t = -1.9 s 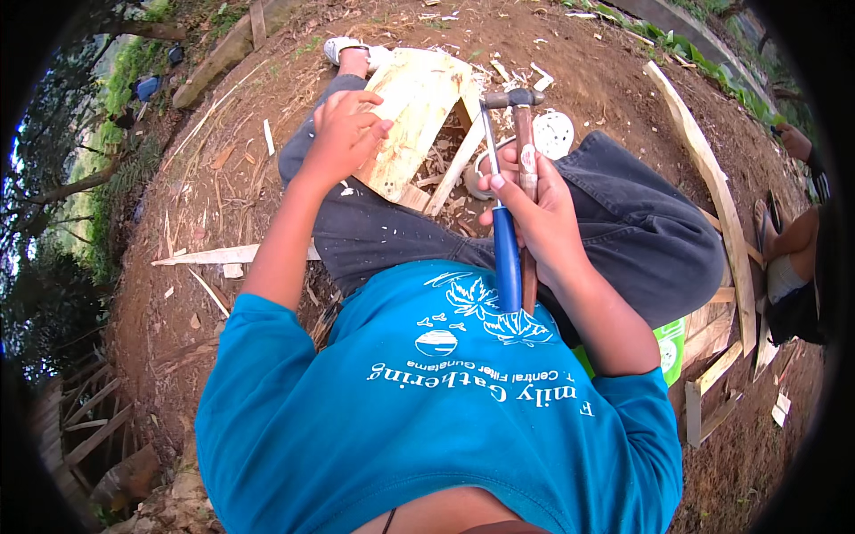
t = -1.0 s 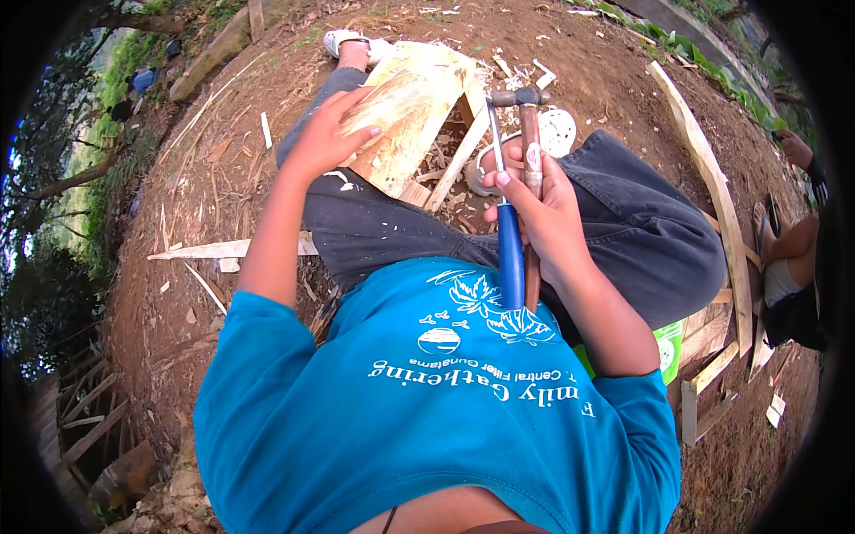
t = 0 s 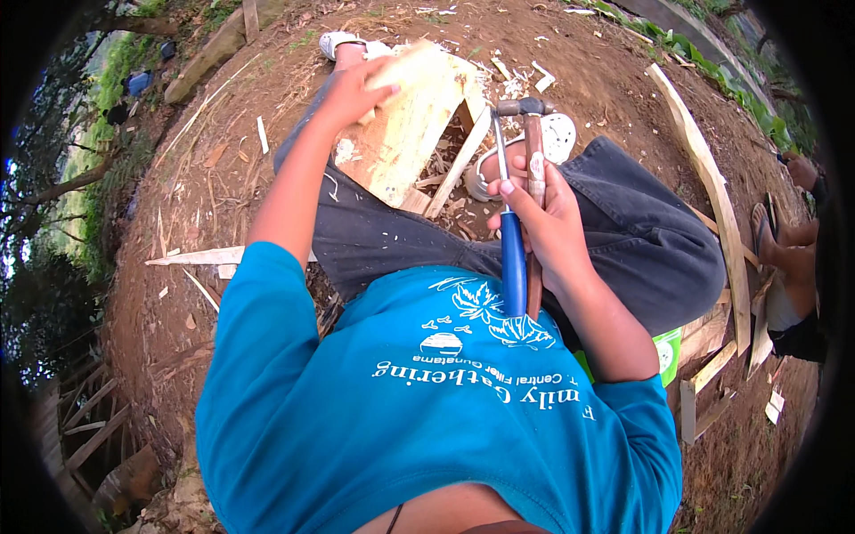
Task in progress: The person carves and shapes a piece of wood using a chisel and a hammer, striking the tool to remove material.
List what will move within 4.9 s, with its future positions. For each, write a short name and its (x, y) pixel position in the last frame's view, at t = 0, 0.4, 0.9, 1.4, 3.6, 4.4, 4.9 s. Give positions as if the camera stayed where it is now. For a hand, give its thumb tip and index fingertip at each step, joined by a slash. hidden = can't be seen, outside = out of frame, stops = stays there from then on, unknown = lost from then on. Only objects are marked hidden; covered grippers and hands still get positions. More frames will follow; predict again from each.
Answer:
blue-handled chisel: (509, 216) (510, 215) (508, 215) (505, 217) (392, 59) (382, 57) (375, 56)
wooden-handled hammer: (536, 180) (538, 180) (536, 181) (531, 185) (471, 2) outside outside
rough-cut piece of pale wood: (397, 72) (406, 78) (369, 49) (393, 113) (410, 124) stops
left hand: (394, 90)/(388, 59) (398, 101)/(397, 65) (370, 62)/(355, 40) (395, 132)/(383, 94) (422, 49)/(403, 48) (406, 42)/(390, 41) (394, 33)/(385, 39)
right hand: (502, 182)/(511, 162) (507, 180)/(514, 161) (503, 180)/(511, 158) (501, 181)/(505, 163) (452, 50)/outside (395, 1)/outside outside

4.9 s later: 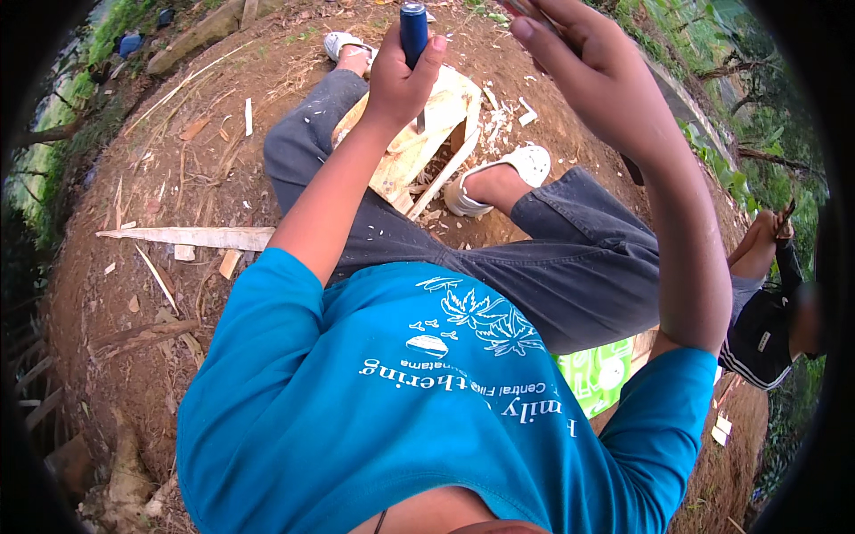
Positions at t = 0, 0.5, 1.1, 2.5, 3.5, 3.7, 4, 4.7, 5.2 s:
blue-handled chisel: (415, 56) (401, 59) (428, 61) (417, 70) (417, 62) (419, 66) (409, 58) (404, 56) (388, 58)
wooden-handled hammer: (541, 20) (549, 42) (525, 36) (555, 60) (547, 61) (549, 58) (547, 60) outside (593, 105)
rough-cut piece of pale wood: (412, 133) (412, 133) (412, 133) (412, 133) (412, 133) (412, 133) (412, 133) (412, 133) (393, 102)
left hand: (441, 41)/(427, 43) (426, 38)/(411, 44) (453, 46)/(438, 50) (445, 53)/(429, 51) (442, 50)/(423, 45) (446, 60)/(426, 54) (432, 41)/(413, 36) (428, 40)/(410, 37) (416, 74)/(392, 53)
right hand: (512, 20)/(501, 12) (538, 60)/(529, 28) (537, 43)/(524, 27) (552, 73)/(527, 42) (556, 82)/(533, 42) (563, 87)/(533, 42) (563, 90)/(535, 49) (498, 26)/(494, 40) (595, 123)/(588, 95)

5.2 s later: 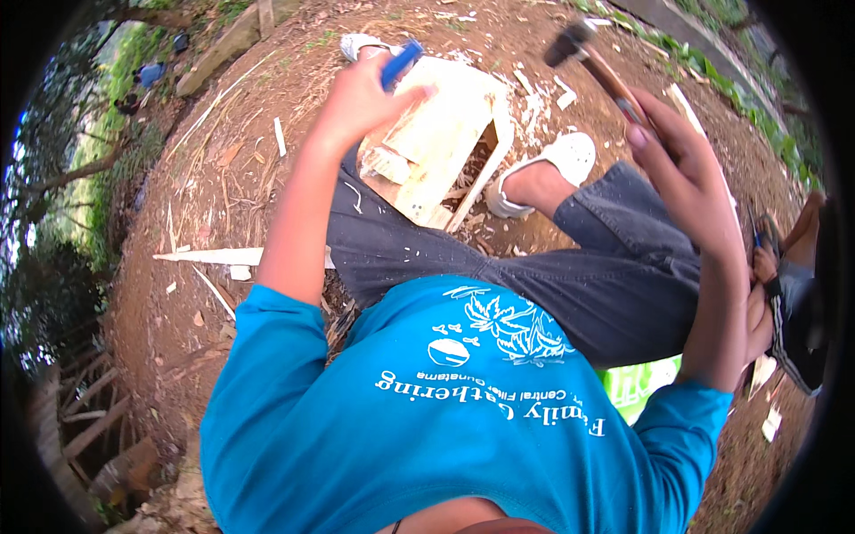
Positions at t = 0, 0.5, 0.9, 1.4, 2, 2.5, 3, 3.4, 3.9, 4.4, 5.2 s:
blue-handled chisel: (391, 73) (418, 110) (419, 118) (402, 101) (406, 88) (401, 78) (408, 76) (419, 67) stops
wooden-handled hammer: (625, 104) (618, 125) (615, 131) (606, 138) (598, 134) (590, 138) (584, 132) (583, 8) outside (554, 10) (484, 34)
rough-cut piece of pale wood: (407, 120) (445, 137) (447, 137) (439, 143) stops
left hand: (425, 86)/(396, 65) (442, 143)/(445, 107) (438, 141)/(434, 109) (440, 107)/(432, 86) (406, 30)/(400, 34) (397, 22)/(389, 26) (424, 38)/(418, 64) (441, 41)/(433, 61) (444, 36)/(438, 54) stops
right hand: (629, 130)/(618, 90) (619, 152)/(609, 119) (617, 157)/(606, 125) (607, 163)/(596, 127) (599, 159)/(590, 126) (590, 163)/(583, 130) (585, 154)/(578, 124) (549, 77)/(532, 40) (466, 6)/outside outside (481, 33)/outside

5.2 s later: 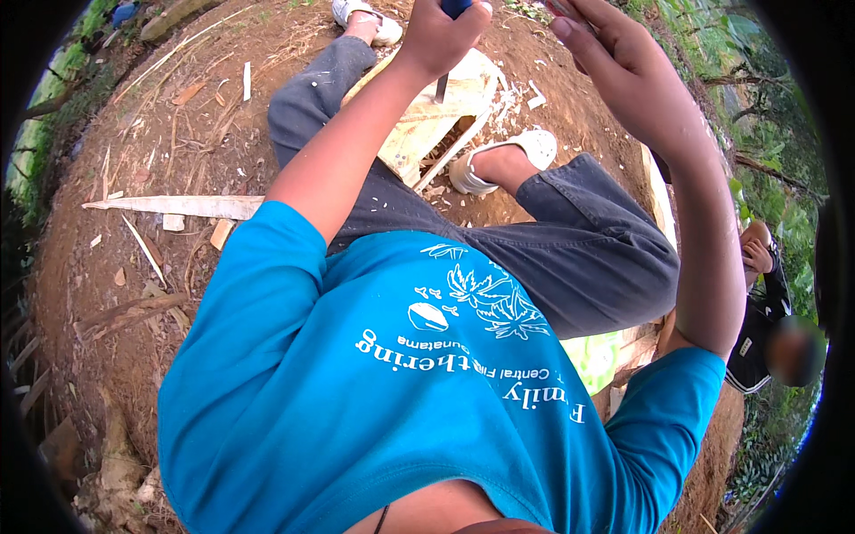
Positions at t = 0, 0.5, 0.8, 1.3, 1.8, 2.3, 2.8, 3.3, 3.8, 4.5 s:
blue-handled chisel: (450, 29) (450, 30) (447, 27) (443, 29) (440, 32) (438, 31) (436, 43) (428, 50) (423, 55) (423, 88)
wooden-handled hammer: (566, 13) (569, 12) (606, 18) (616, 32) (584, 19) (576, 24) (570, 29) (592, 49) (621, 108) (606, 115)
rough-cut piece of pale wood: (444, 100) (444, 100) (444, 100) (444, 100) (444, 100) (444, 100) (444, 100) (444, 100) (431, 81) (439, 119)
left hand: (483, 8)/(476, 21) (482, 5)/(470, 20) (483, 1)/(469, 17) (478, 0)/(465, 15) (484, 3)/(474, 23) (479, 2)/(468, 16) (461, 19)/(450, 33) (469, 2)/outside (436, 89)/(423, 47) (435, 122)/(428, 84)
right hand: (571, 11)/outside (571, 10)/outside (590, 10)/outside (594, 4)/outside outside outside (561, 23)/(551, 14) (567, 32)/(556, 29) (618, 119)/(609, 94) (605, 130)/(597, 101)

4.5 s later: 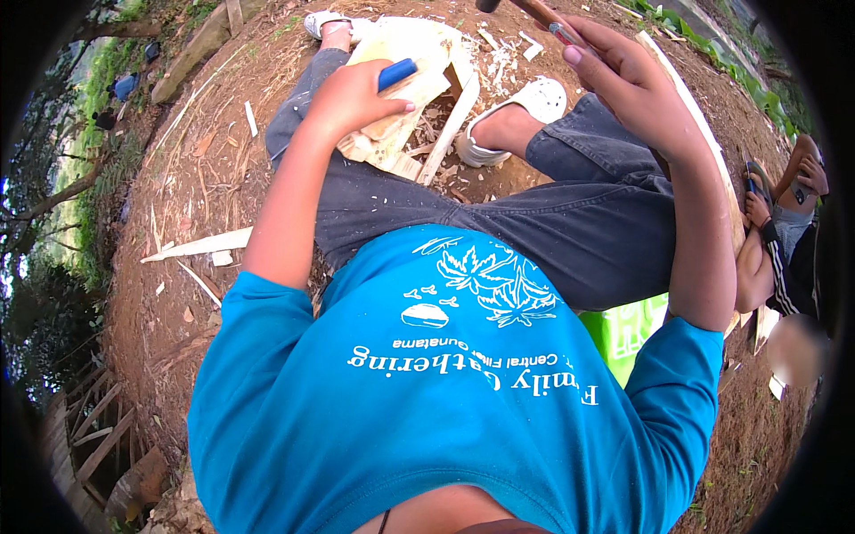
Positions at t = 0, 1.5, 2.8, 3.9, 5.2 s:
blue-handled chisel: (385, 79) (338, 50) (331, 46) (337, 52) (331, 59)
wooden-handled hammer: (564, 33) (544, 45) outside (535, 40) (577, 53)
rough-cut piece of pale wood: (405, 104) (355, 109) stops
left hand: (407, 108)/(390, 73) outside/(324, 7) (352, 24)/(341, 33) (352, 12)/(342, 24) (343, 8)/(326, 27)
right hand: (566, 50)/(550, 22) (544, 62)/(535, 42) outside outside outside

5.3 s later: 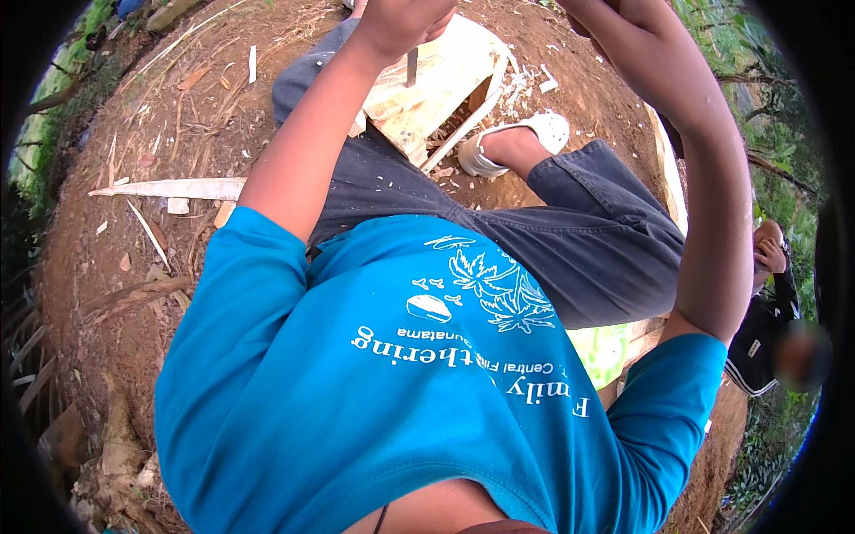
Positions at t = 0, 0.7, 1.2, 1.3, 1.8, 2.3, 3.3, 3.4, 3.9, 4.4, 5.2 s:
blue-handled chisel: (413, 27) (413, 30) (401, 27) (406, 23) (407, 21) (410, 27) (386, 27) (389, 26) (393, 19) (383, 22) (392, 27)
wooden-handled hammer: (671, 133) (688, 137) (658, 124) (653, 122) (667, 134) (654, 135) (630, 138) (644, 132) (654, 125) hidden hidden
left hand: outside outside/(424, 1) outside outside outside outside outside/(393, 0) outside/(398, 1) outside outside outside
right hand: outside outside outside outside outside outside (521, 5)/outside outside outside outside outside

